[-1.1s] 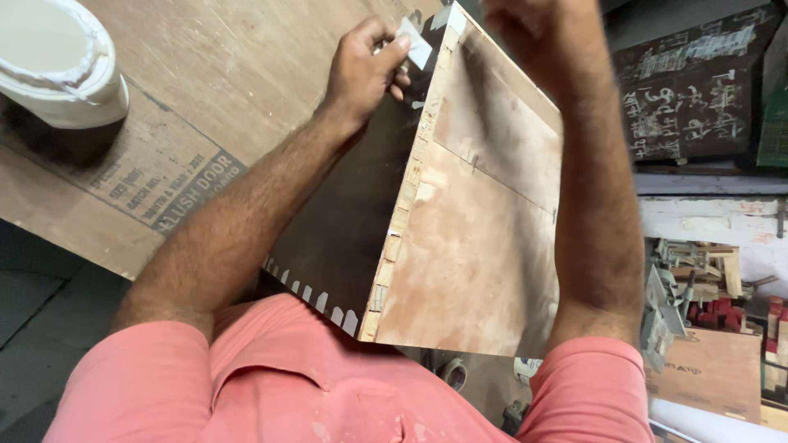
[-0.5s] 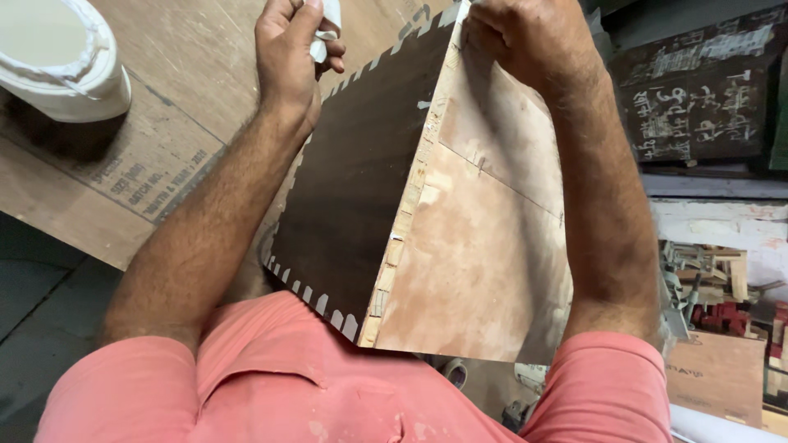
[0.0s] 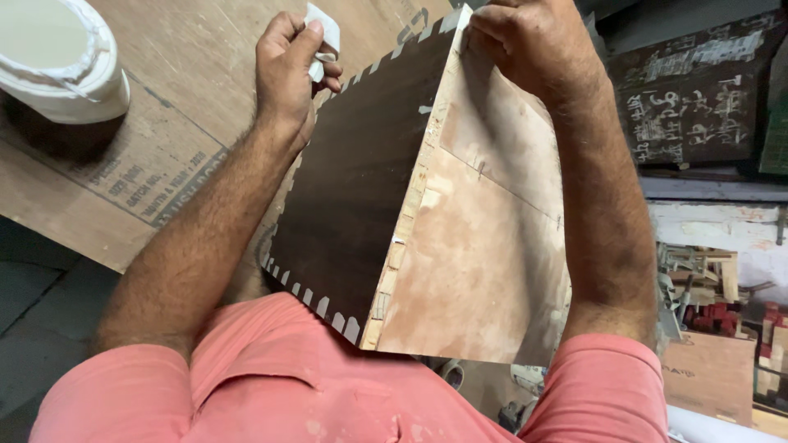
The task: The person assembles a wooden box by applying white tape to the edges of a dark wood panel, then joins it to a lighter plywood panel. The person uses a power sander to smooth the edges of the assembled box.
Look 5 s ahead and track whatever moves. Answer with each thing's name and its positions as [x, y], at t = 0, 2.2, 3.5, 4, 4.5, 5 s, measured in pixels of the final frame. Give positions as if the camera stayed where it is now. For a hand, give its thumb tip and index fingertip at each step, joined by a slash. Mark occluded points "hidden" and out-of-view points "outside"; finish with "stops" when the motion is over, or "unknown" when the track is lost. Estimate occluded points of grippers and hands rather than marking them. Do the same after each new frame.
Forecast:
plywood box with dark laminate sides: [425, 209] [425, 209] [379, 196] [377, 214] [352, 224] [356, 202]
wad of white tape pieces: [321, 42] outside hidden hidden hidden hidden
left hand: [314, 23]/[318, 37] outside [175, 235]/[180, 210] [271, 261]/[268, 236] [194, 244]/[220, 215] [196, 305]/[223, 285]
right hand: [478, 34]/[481, 30] [579, 8]/[572, 9] [454, 308]/[458, 298] [411, 355]/[418, 356] [365, 392]/[380, 389] [471, 404]/[508, 396]

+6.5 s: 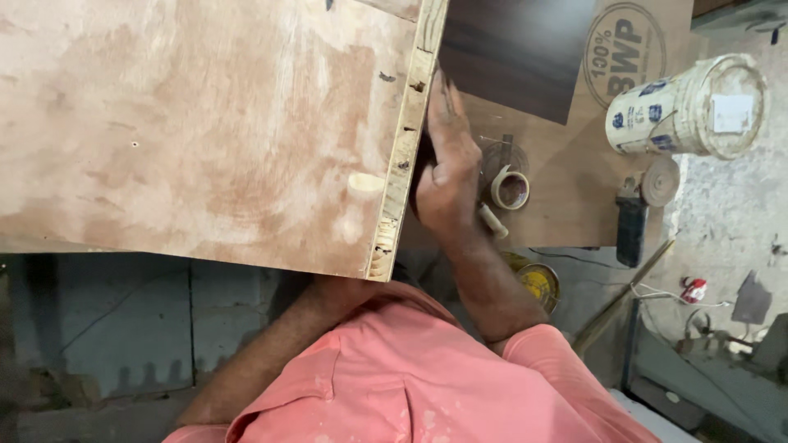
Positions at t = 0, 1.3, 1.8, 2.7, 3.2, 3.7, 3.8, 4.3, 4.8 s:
plywood box with dark laminate sides: [209, 129] [344, 192] [344, 192] [344, 192] [344, 192] [309, 180] [303, 155] [319, 162] [328, 131]
power sander with orange disc: [638, 212] [638, 212] [618, 203] [570, 96] [642, 88] [544, 123] [524, 127] [516, 100] outside
left hand: [394, 265]/[376, 221] [419, 212]/[426, 198] [499, 224]/[496, 216] [587, 193]/[529, 134] [650, 186]/[618, 131] [392, 185]/[311, 184] [385, 170]/[327, 161] [385, 176]/[353, 174] [388, 175]/[349, 170]
right hand: [420, 128]/[436, 69] [617, 207]/[641, 193] [603, 204]/[612, 185] [633, 92]/[568, 66] [678, 128]/[610, 83] [582, 146]/[549, 37] [567, 146]/[537, 39] [554, 128]/[518, 16] outside

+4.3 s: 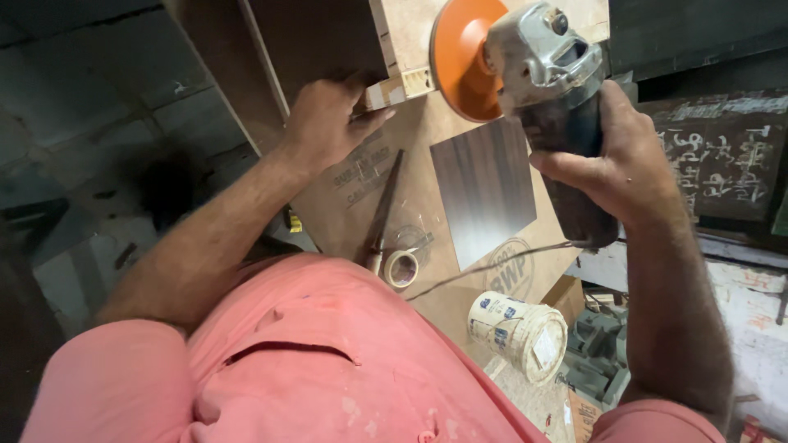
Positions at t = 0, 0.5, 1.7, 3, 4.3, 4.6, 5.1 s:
plywood box with dark laminate sides: [382, 47] [421, 34] [431, 33] [419, 47] [407, 39] [408, 46] [426, 30]
power sander with orange disc: [554, 111] [635, 86] [594, 133] [673, 115] [607, 102] [648, 101] [686, 89]
left hand: [393, 116]/[372, 93] [400, 114]/[380, 83] [391, 122]/[374, 81] [387, 129]/[371, 96] [389, 129]/[366, 106] [388, 130]/[361, 104] [384, 136]/[364, 98]
right hand: [541, 162]/[572, 96] [614, 129]/[645, 65] [588, 195]/[601, 144] [653, 133]/[682, 106] [587, 137]/[620, 94] [627, 119]/[655, 92] [662, 105]/[682, 80]

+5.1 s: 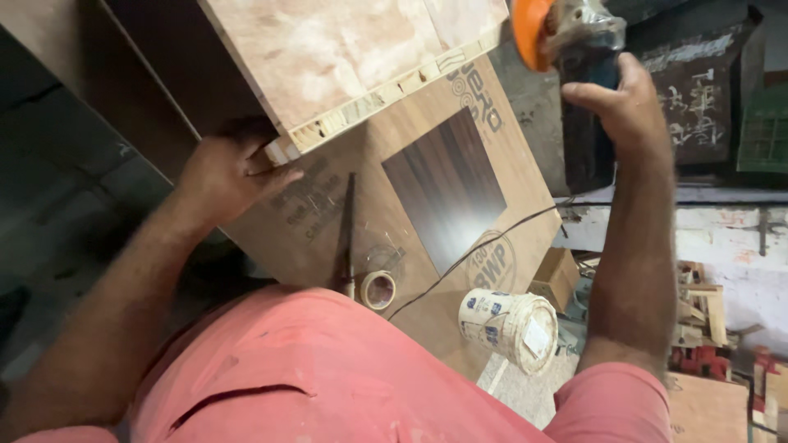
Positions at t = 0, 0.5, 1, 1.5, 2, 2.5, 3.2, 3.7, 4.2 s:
plywood box with dark laminate sides: [308, 71] [263, 14] outside outside outside outside outside outside outside
power sander with orange disc: [585, 74] outside outside outside outside outside outside outside outside
left hand: [302, 177]/[276, 142] [279, 184]/[278, 145] outside outside outside outside outside outside outside
right hand: [568, 93]/[584, 63] [405, 13]/outside outside outside outside outside outside outside outside

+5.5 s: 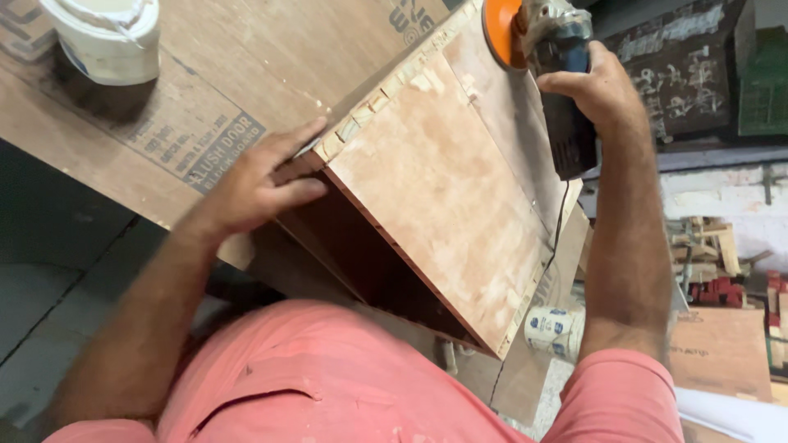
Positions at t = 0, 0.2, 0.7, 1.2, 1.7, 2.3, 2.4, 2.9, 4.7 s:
plywood box with dark laminate sides: [425, 191] [421, 190] [419, 196] [424, 192] [420, 201] [420, 211] [421, 212] [413, 232] [445, 196]
power sander with orange disc: [559, 71] [567, 109] [514, 122] [534, 153] [539, 165] [588, 287] [578, 299] [451, 229] hidden
left hand: [315, 182]/[323, 121] [326, 164]/[330, 117] [333, 169]/[331, 114] [312, 166]/[331, 114] [305, 164]/[331, 117] [291, 154]/[319, 119] [292, 154]/[320, 123] [313, 158]/[322, 128] [333, 147]/[334, 127]
right hand: [543, 87]/[566, 61] [550, 128]/[574, 105] [504, 155]/[529, 118] [519, 180]/[537, 135] [526, 197]/[546, 156] [568, 296]/[587, 277] [557, 308]/[577, 284] [438, 264]/[473, 204] unknown

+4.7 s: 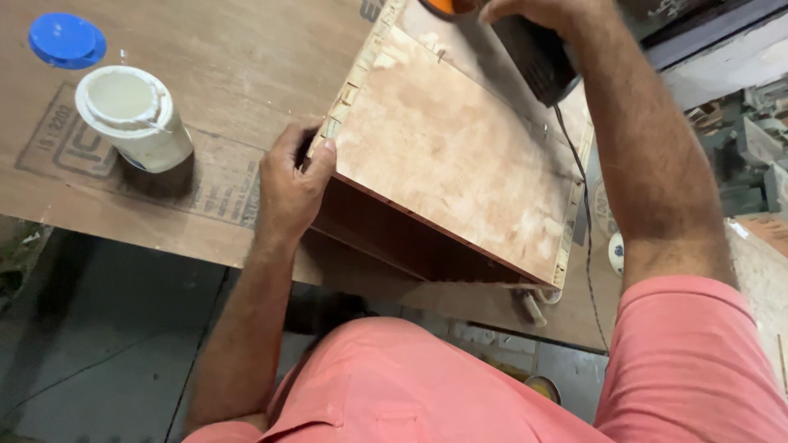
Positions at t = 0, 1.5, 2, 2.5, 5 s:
power sander with orange disc: hidden [673, 177] [714, 236] [642, 122] [697, 246]
left hand: [328, 142]/[325, 125] outside unknown

